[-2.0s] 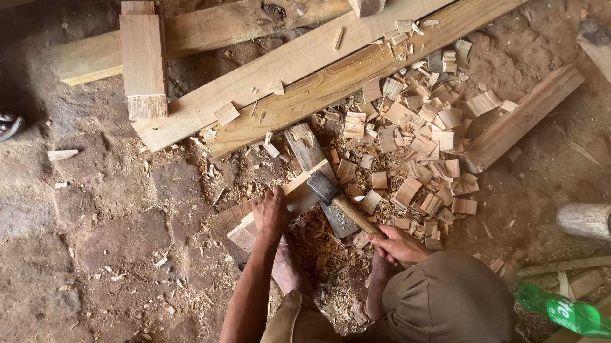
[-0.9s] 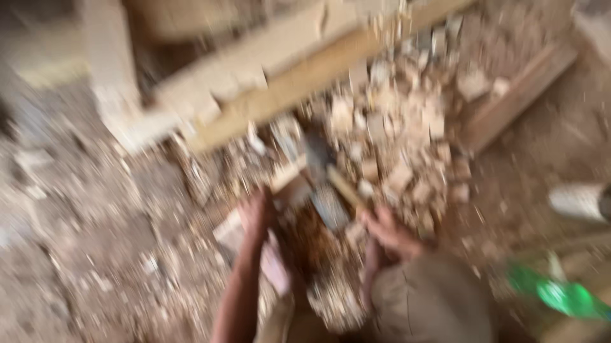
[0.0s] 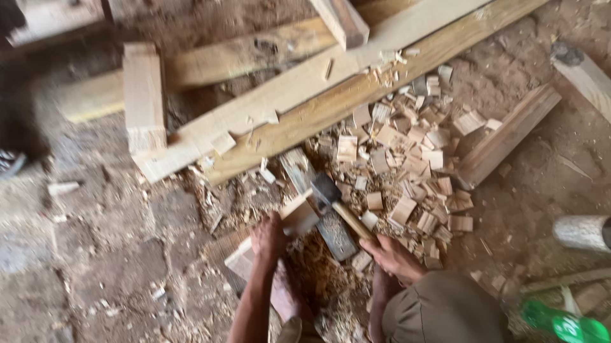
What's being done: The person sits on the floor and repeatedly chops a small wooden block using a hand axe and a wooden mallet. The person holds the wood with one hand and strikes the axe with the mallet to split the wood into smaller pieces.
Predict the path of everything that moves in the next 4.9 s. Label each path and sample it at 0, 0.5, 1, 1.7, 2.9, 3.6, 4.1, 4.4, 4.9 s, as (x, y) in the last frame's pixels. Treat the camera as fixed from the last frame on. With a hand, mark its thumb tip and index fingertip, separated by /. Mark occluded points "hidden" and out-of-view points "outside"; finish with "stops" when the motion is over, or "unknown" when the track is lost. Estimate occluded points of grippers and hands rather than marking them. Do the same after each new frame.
hand adze with wooden handle: (342, 210) (362, 176) (348, 192) (344, 192) (339, 220) (339, 230) (371, 177) (331, 220) (355, 175)
right hand: (368, 245)/(368, 246) (388, 225)/(386, 234) (377, 236)/(373, 244) (381, 235)/(378, 241) (364, 246)/(362, 251) (368, 261)/(367, 270) (395, 227)/(390, 236) (358, 248)/(356, 252) (380, 221)/(382, 235)

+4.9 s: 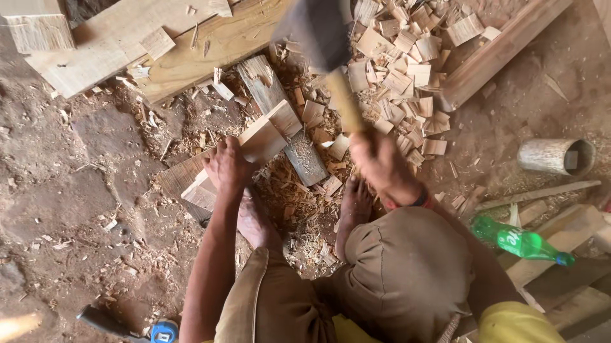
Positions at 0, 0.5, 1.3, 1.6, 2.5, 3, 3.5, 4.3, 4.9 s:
hand adze with wooden handle: (337, 84) (357, 74) (355, 86) (310, 136) (345, 73) (323, 114) (309, 151) (330, 156) (324, 165)
notched wooden block: (243, 154) (242, 156) (245, 158) (240, 165) (240, 157) (242, 156) (241, 158) (232, 148) (235, 155)
left hand: (260, 165)/(233, 145) (259, 168)/(235, 145) (262, 171)/(233, 145) (260, 168)/(229, 142) (261, 172)/(232, 147) (259, 170)/(234, 148) (261, 172)/(233, 147) (232, 154)/(232, 139) (247, 153)/(273, 119)
right hand: (361, 143)/(362, 158) (378, 138)/(367, 147) (367, 143)/(365, 153) (335, 163)/(333, 174) (371, 137)/(364, 149) (347, 159)/(343, 169) (339, 181)/(334, 185) (351, 186)/(349, 194) (346, 193)/(348, 197)

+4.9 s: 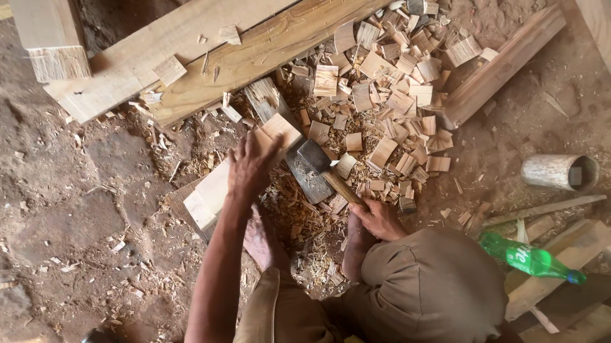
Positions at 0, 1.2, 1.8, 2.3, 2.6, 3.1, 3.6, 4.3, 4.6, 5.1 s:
hand adze with wooden handle: (331, 177) (329, 171) (334, 113) (334, 105) (306, 147) (334, 110) (353, 87) (353, 85) (299, 152) (306, 124)
notched wooden block: (244, 170) (252, 172) (252, 173) (251, 175) (249, 181) (251, 175) (251, 176) (250, 172) (246, 186) (250, 178)
left hand: (256, 168)/(280, 134) (268, 176)/(255, 159) (265, 187)/(246, 165) (265, 188)/(244, 168) (266, 191)/(241, 168) (264, 189)/(241, 171) (263, 191)/(240, 170) (264, 188)/(238, 169) (265, 189)/(238, 170) (264, 193)/(238, 174)
right hand: (354, 205)/(356, 209) (352, 200)/(353, 209) (360, 167)/(357, 178) (366, 157)/(358, 170) (341, 180)/(339, 191) (362, 162)/(359, 177) (378, 145)/(368, 161) (376, 148)/(368, 160) (330, 178)/(328, 184) (342, 162)/(342, 173)

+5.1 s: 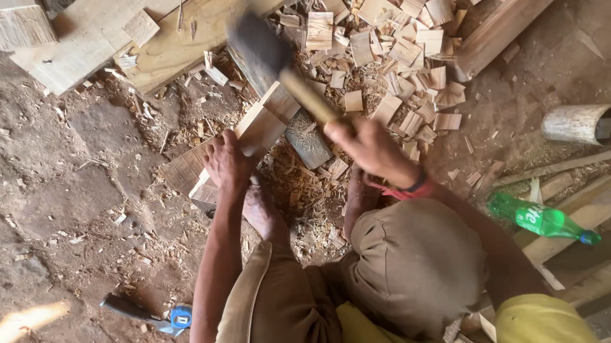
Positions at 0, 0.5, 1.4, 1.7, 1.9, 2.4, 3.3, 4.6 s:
hand adze with wooden handle: (294, 84) (340, 28) (293, 106) (306, 72) (302, 16) (300, 51) (288, 98) (308, 120)
notched wooden block: (243, 143) (242, 141) (241, 143) (241, 139) (240, 137) (241, 135) (238, 143) (234, 134)
left hand: (259, 158)/(230, 139) (258, 156)/(229, 134) (261, 153)/(226, 132) (258, 154)/(226, 130) (256, 154)/(224, 132) (255, 151)/(226, 131) (254, 160)/(225, 134) (255, 152)/(222, 123)
right hand: (334, 127)/(336, 139) (365, 90)/(360, 111) (327, 136)/(333, 148) (346, 116)/(343, 133) (344, 97)/(344, 113) (348, 106)/(343, 120) (323, 134)/(328, 146) (342, 148)/(348, 162)

